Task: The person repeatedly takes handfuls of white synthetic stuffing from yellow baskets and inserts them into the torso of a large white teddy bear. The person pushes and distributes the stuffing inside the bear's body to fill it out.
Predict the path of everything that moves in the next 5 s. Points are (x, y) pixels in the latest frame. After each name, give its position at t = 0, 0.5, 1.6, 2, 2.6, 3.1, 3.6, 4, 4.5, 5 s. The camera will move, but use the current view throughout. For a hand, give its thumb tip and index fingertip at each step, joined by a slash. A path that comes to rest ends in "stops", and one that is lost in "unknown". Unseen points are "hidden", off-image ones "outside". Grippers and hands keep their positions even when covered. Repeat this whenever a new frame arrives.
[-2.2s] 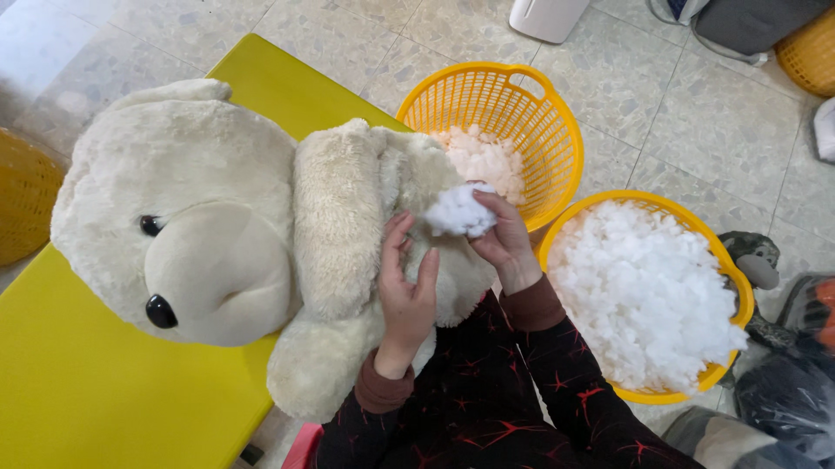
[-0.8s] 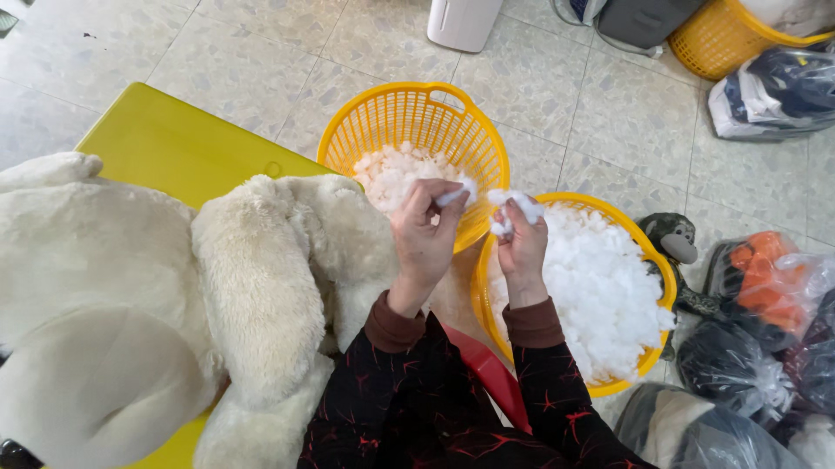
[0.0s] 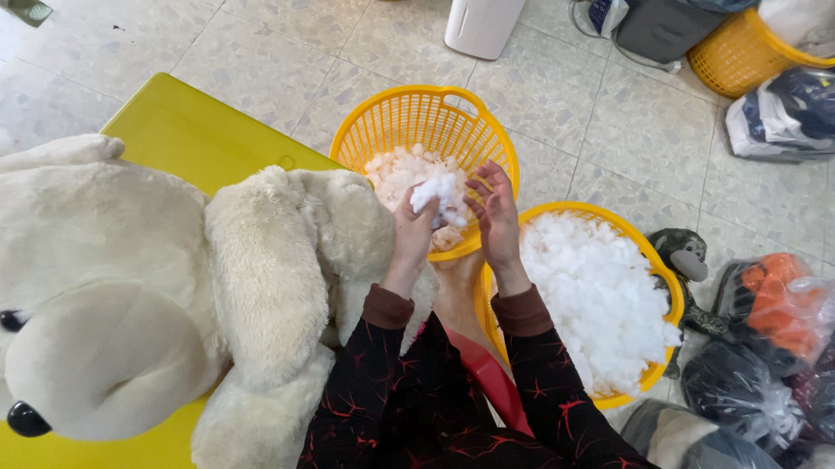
large white teddy bear: (189, 293) (189, 293) (189, 293) (189, 293) (189, 293) (160, 301) (174, 309) (184, 311) (176, 309) (198, 296)
clump of white stuffing: (437, 198) (420, 216) (441, 203) (459, 202) (557, 182) hidden hidden hidden hidden hidden
left hand: (435, 200)/(434, 186) (415, 203)/(424, 205) (427, 206)/(426, 198) (434, 187)/(433, 171) (453, 184)/(456, 170) (332, 268)/(335, 260) (329, 272)/(325, 263) (324, 272)/(321, 259) (315, 266)/(314, 256) (315, 277)/(301, 260)
right hand: (495, 195)/(489, 166) (504, 165)/(502, 150) (450, 215)/(460, 185) (484, 219)/(482, 211) (552, 185)/(556, 177) (362, 271)/(348, 269) (331, 313)/(320, 309) (328, 300)/(319, 288) (328, 296)/(327, 288) (348, 249)/(348, 246)

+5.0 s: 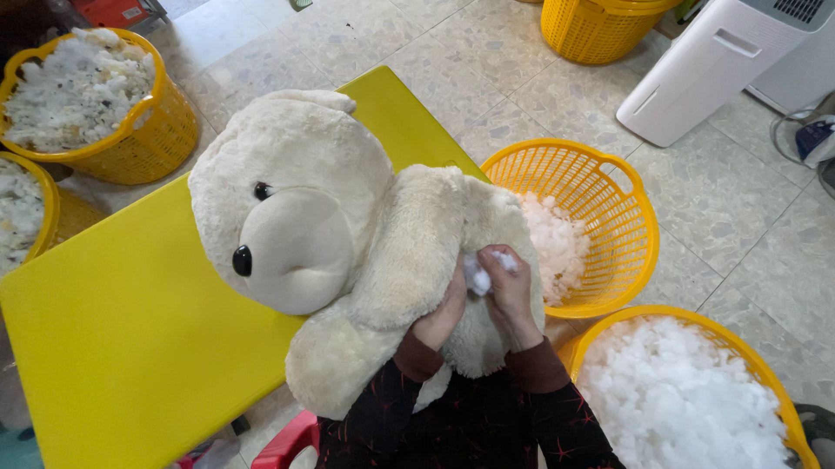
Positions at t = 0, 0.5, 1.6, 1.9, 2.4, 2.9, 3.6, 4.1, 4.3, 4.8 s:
clump of white stuffing: (485, 270) (615, 268) (671, 319) (632, 314) (574, 279) (576, 279) (631, 247) hidden hidden hidden
left hand: (445, 269)/(439, 250) (506, 275)/(504, 252) (632, 271)/(637, 266) (623, 276)/(625, 239) (574, 279)/(571, 266) (558, 280)/(564, 268) (598, 244)/(595, 222) (506, 290)/(511, 269) (498, 292)/(503, 272) (499, 302)/(505, 283)
right hand: (487, 257)/(486, 254) (616, 257)/(613, 255) (687, 313)/(683, 307) (649, 312)/(647, 299) (720, 314)/(788, 303) (631, 278)/(634, 273) (631, 266)/(652, 251) (472, 302)/(468, 283) (470, 304)/(462, 282) (479, 293)/(478, 283)

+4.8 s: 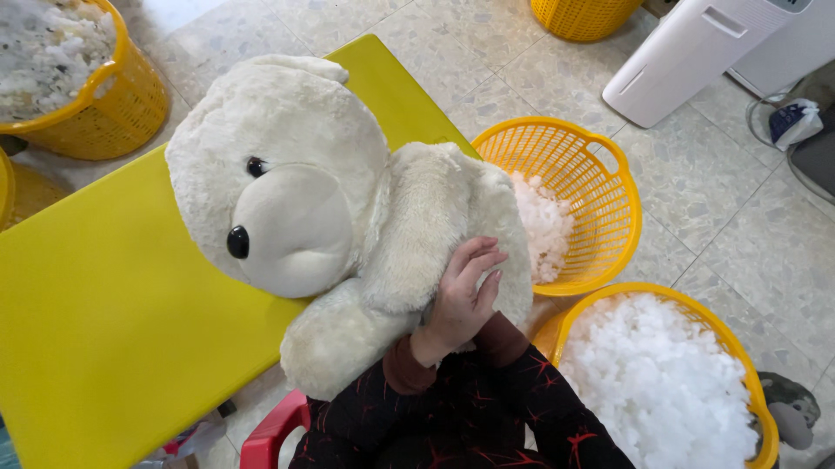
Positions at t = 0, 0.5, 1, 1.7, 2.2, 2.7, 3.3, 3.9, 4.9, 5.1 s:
large white teddy bear: (352, 221) (355, 218) (333, 212) (333, 212) (333, 212) (333, 212) (333, 212) (333, 212) (333, 212) (335, 203)
clump of white stuffing: hidden (474, 254) (591, 232) (632, 260) (649, 255) (668, 259) (677, 265) (675, 244) hidden hidden
left hand: (494, 276)/(501, 257) (456, 257)/(455, 231) (545, 282)/(533, 232) (636, 245)/(642, 221) (642, 224)/(643, 201) (663, 233)/(665, 225) (661, 258)/(687, 249) (658, 233)/(676, 226) (545, 260)/(558, 217) (501, 249)/(512, 216)
right hand: (469, 269)/(468, 259) (479, 252)/(470, 239) (595, 241)/(607, 226) (636, 270)/(646, 256) (647, 269)/(662, 253) (642, 277)/(653, 265) (663, 274)/(666, 259) (659, 256)/(677, 237) (571, 244)/(595, 216) (448, 263)/(443, 249)

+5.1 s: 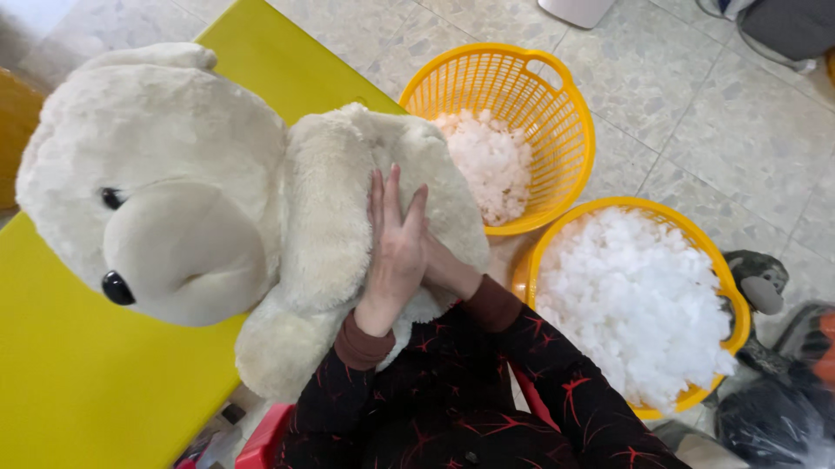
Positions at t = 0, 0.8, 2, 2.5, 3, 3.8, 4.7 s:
large white teddy bear: (261, 211) (254, 225) (346, 211) (346, 211) (346, 211) (246, 260) (260, 283)
clump of white stuffing: hidden (400, 208) (578, 206) (576, 186) (590, 158) hidden hidden
left hand: (426, 224)/(427, 188) (369, 239)/(386, 222) (582, 219)/(586, 196) (573, 194)/(586, 180) (511, 270)/(509, 212) (378, 275)/(372, 245) (298, 249)/(307, 208)
right hand: (391, 245)/(384, 232) (399, 211)/(400, 203) (586, 217)/(590, 194) (612, 202)/(616, 192) (573, 187)/(577, 160) (352, 250)/(331, 239) (348, 259)/(330, 240)

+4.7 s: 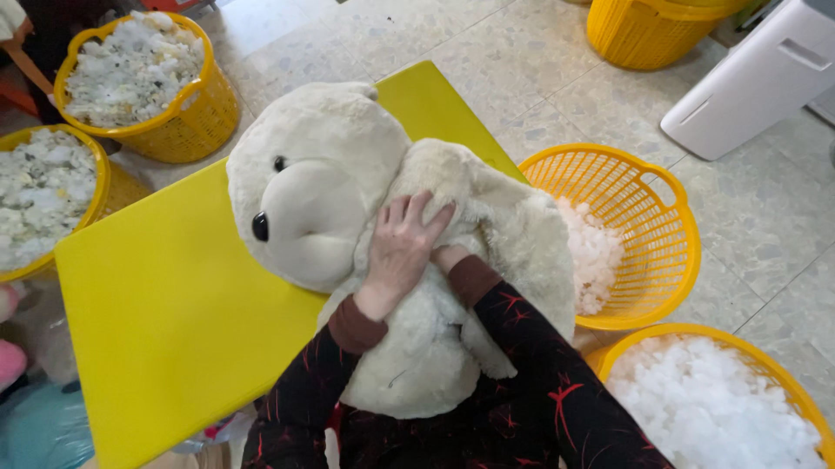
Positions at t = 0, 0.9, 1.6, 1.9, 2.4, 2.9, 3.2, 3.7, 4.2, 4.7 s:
large white teddy bear: (391, 241) (413, 222) (397, 213) stops
clump of white stuffing: hidden hidden hidden (505, 267) (517, 268) (590, 268) (651, 264) (602, 244) (666, 281) (677, 327)
left hand: (426, 226)/(447, 194) (655, 325)/(707, 260) (494, 259)/(516, 236) (490, 260)/(521, 234) (498, 274)/(515, 226) (563, 296)/(564, 215) (652, 269)/(658, 248) (604, 241)/(603, 234) (666, 281)/(668, 262) (683, 222)/(708, 199)
right hand: (433, 260)/(421, 239) (622, 307)/(793, 305) (488, 258)/(489, 243) (508, 268)/(510, 253) (529, 265)/(528, 258) (612, 269)/(621, 253) (668, 271)/(677, 255) (699, 263)/(724, 247) (658, 292)/(682, 271) (681, 317)/(682, 307)

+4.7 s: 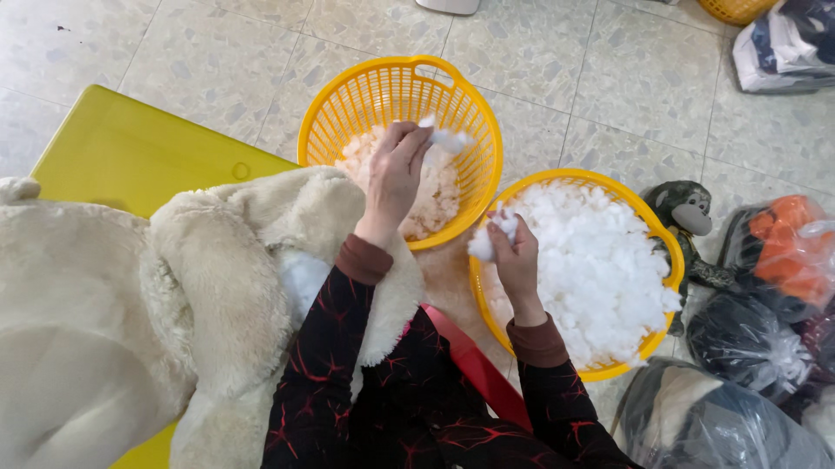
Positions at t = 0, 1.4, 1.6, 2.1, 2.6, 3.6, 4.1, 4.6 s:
large white teddy bear: (163, 326) (163, 326) (163, 326) (163, 326) (163, 326) (163, 326) (163, 326) (113, 358)
clump of white stuffing: (493, 237) (452, 265) (421, 256) (373, 255) (382, 268) (415, 260) hidden hidden
left hand: (423, 158)/(424, 127) (445, 269)/(455, 255) (410, 266)/(421, 249) (369, 257)/(369, 237) (363, 262)/(377, 261) (390, 296)/(380, 297) (368, 270)/(353, 229) (294, 299)/(275, 265)
right hand: (491, 228)/(489, 216) (464, 257)/(458, 247) (499, 270)/(504, 255) (428, 236)/(438, 200) (419, 284)/(410, 285) (491, 230)/(491, 227) (407, 223)/(414, 180) (310, 275)/(292, 266)

